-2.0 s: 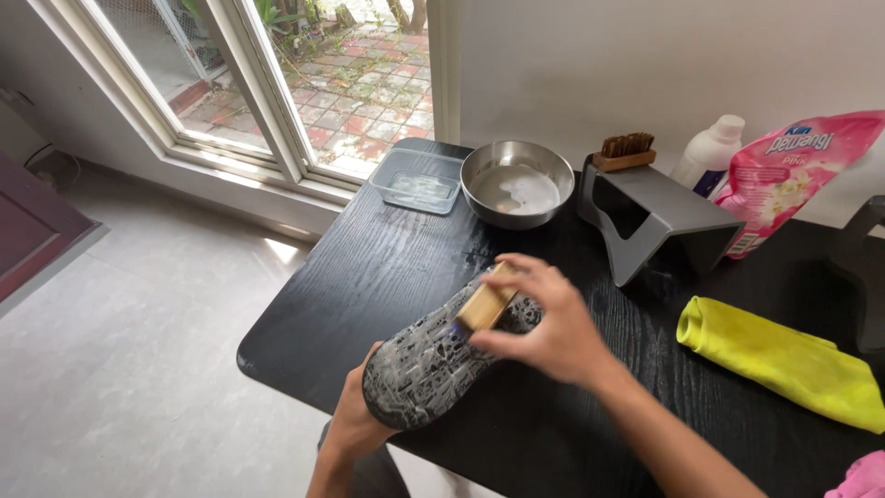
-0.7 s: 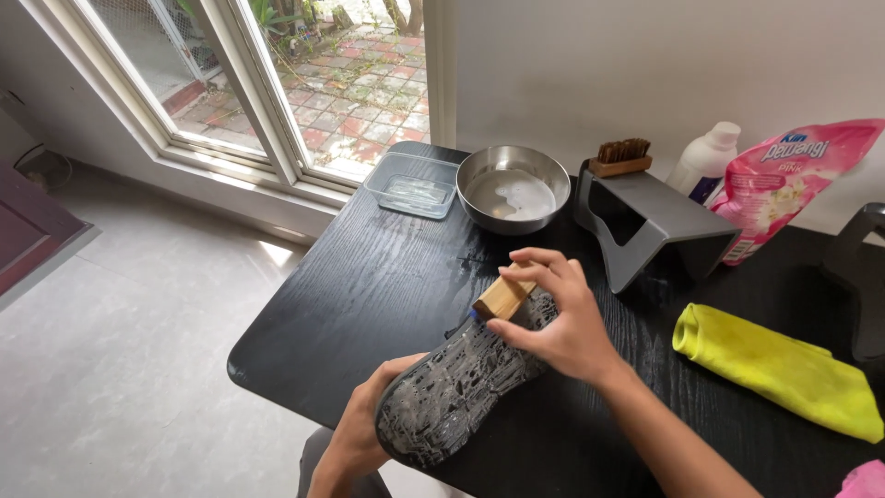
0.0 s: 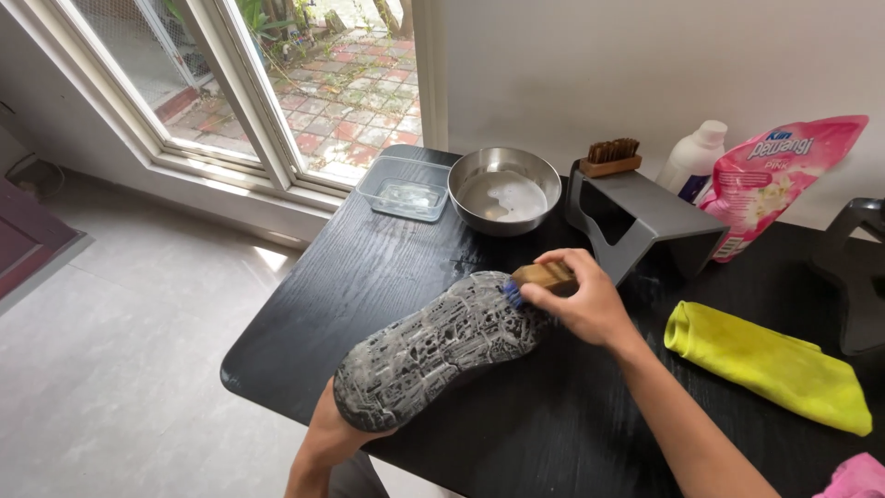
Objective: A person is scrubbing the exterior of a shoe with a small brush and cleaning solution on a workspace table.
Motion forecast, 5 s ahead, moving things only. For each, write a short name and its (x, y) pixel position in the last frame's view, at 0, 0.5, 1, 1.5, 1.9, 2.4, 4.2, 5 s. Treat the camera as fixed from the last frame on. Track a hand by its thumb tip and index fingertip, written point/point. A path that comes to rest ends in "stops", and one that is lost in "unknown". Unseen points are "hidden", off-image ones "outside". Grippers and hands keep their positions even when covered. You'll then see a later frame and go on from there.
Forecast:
wooden brush with blue bristles: (541, 278) (557, 283) (546, 298) (545, 293) (544, 289) (537, 284) (560, 301) (566, 306)
left hand: (411, 410)/(389, 354) (403, 396)/(375, 347) (401, 392)/(375, 350) (405, 396)/(382, 357) (409, 404)/(388, 365) (409, 423)/(390, 367) outside/(386, 445) (403, 419)/(385, 356)
right hand: (524, 292)/(538, 265) (542, 303)/(547, 276) (536, 318)/(543, 290) (522, 310)/(539, 289) (521, 305)/(538, 284) (517, 294)/(532, 268) (555, 310)/(571, 303) (565, 318)/(570, 302)

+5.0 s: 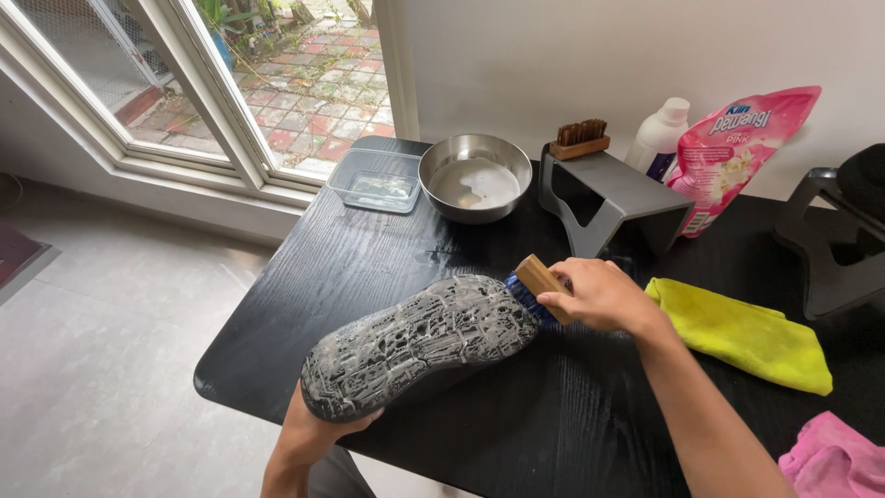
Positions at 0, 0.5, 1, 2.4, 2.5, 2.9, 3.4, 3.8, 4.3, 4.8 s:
wooden brush with blue bristles: (539, 290) (530, 307) (527, 308) (509, 282) (505, 285) (474, 286) (451, 295) (455, 265) stops
left hand: (382, 413)/(362, 352) (383, 411)/(365, 351) (383, 412)/(364, 352) (393, 418)/(368, 349) (395, 418)/(370, 351) (399, 411)/(372, 347) (400, 412)/(375, 355) (397, 412)/(373, 359) (398, 409)/(379, 361) (397, 410)/(382, 358)
right hand: (539, 302)/(544, 286) (533, 313)/(537, 297) (532, 313)/(528, 295) (512, 298)/(500, 257) (500, 299)/(494, 261) (465, 310)/(468, 268) (447, 312)/(450, 270) (441, 283)/(452, 248) stops

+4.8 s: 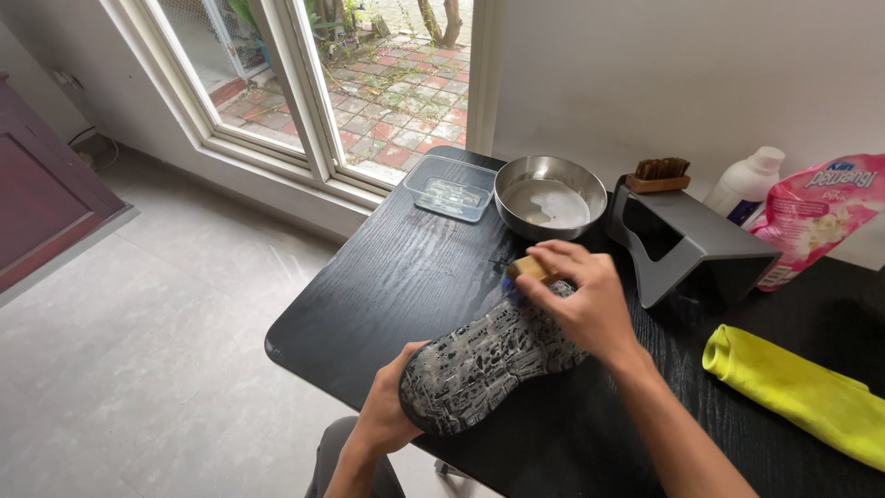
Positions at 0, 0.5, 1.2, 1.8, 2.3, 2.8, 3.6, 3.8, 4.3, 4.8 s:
black shoe with soapy sole: (489, 360) (497, 340) (482, 352) (493, 338) (513, 320) (510, 324) (513, 328) (513, 316) (489, 319) (481, 322)
wooden brush with blue bristles: (530, 270) (466, 315) (493, 295) (462, 308) (421, 327) (434, 298) (409, 371) (419, 329) (429, 310) (520, 285)
left hand: (453, 402)/(444, 350) (466, 398)/(449, 351) (467, 405)/(447, 352) (470, 397)/(450, 346) (460, 383)/(441, 328) (455, 368)/(438, 323) (461, 367)/(440, 324) (463, 372)/(442, 329) (462, 384)/(425, 334) (464, 387)/(425, 325)
right hand: (520, 285)/(527, 253) (454, 343)/(459, 299) (475, 323)/(484, 278) (455, 347)/(450, 290) (417, 381)/(400, 337) (429, 361)/(407, 322) (420, 422)/(379, 366) (422, 400)/(395, 315) (429, 364)/(421, 278) (512, 323)/(512, 273)

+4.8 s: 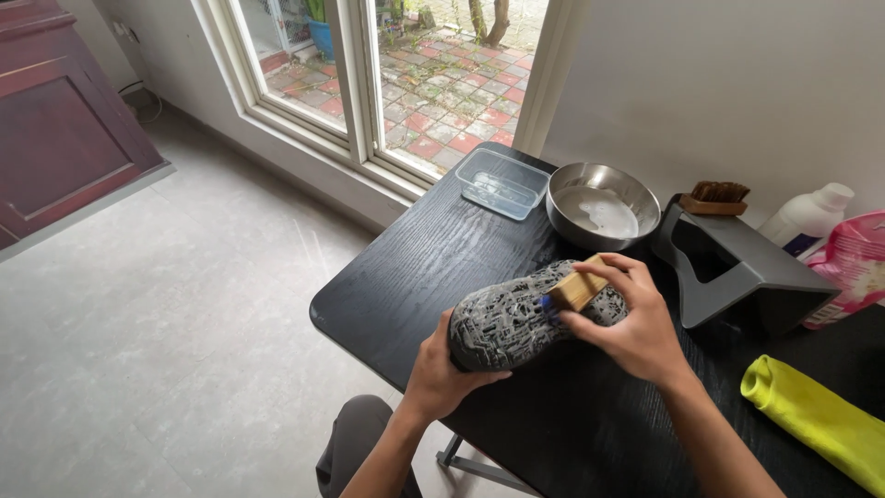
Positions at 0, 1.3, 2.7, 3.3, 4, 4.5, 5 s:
black shoe with soapy sole: (532, 315) (552, 327) (560, 344) (557, 352) (548, 344) (552, 341) (556, 327)
wooden brush with blue bristles: (578, 285) (555, 296) (624, 265) (601, 290) (567, 294) (592, 279) (608, 288)
left hand: (510, 377)/(474, 311) (506, 381)/(491, 315) (513, 384)/(507, 324) (507, 386)/(512, 331) (510, 386)/(511, 320) (512, 391)/(506, 318) (520, 382)/(497, 316)
right hand: (566, 321)/(571, 272) (539, 330)/(557, 279) (609, 287)/(621, 250) (582, 322)/(593, 271) (541, 333)/(551, 281) (572, 307)/(585, 263) (591, 314)/(606, 274)

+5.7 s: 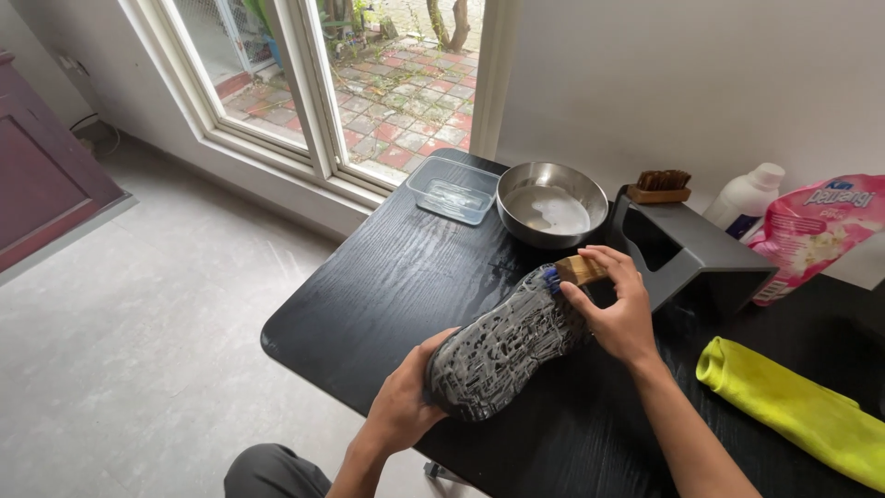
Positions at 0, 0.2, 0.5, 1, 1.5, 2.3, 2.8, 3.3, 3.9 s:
black shoe with soapy sole: (506, 343) (513, 349) (515, 354) (510, 356) (498, 333) (487, 329) (494, 315) stops
wooden brush with blue bristles: (575, 270) (585, 265) (590, 261) (562, 284) (539, 292) (527, 313) (516, 328) (510, 334) (516, 325)
left hand: (471, 399)/(457, 332) (465, 403)/(460, 341) (468, 405)/(463, 347) (465, 403)/(459, 344) (467, 389)/(447, 325) (466, 382)/(442, 326) stops
right hand: (566, 285)/(578, 254) (572, 285)/(586, 250) (574, 286)/(590, 250) (554, 307)/(566, 264) (529, 322)/(536, 278) (517, 337)/(524, 291) (507, 364)/(508, 313) (501, 370)/(508, 311) (503, 362)/(508, 309)

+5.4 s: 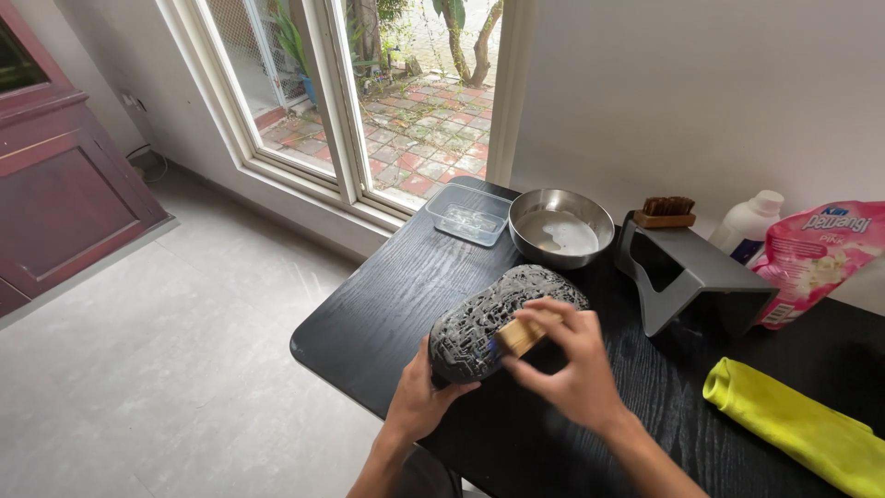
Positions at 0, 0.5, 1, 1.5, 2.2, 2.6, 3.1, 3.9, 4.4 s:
black shoe with soapy sole: (502, 321) (517, 313) (517, 312) (522, 314) (527, 314) (527, 310) (515, 315) (511, 334) (514, 330)
wooden brush with blue bristles: (521, 333) (520, 339) (531, 324) (481, 341) (454, 291) (446, 327) (547, 317) (533, 295) (526, 298)
left hand: (478, 379)/(452, 327) (485, 373)/(469, 319) (486, 366)/(469, 316) (480, 367)/(471, 326) (485, 366)/(473, 323) (484, 367)/(478, 336) (488, 369)/(471, 322) (490, 381)/(477, 329) (490, 375)/(479, 321)
right hand: (506, 365)/(514, 318) (507, 365)/(517, 319) (509, 360)/(521, 314) (473, 376)/(470, 326) (445, 331)/(436, 288) (448, 367)/(427, 326) (536, 344)/(541, 302) (516, 319)/(532, 280) (511, 327)/(522, 281)

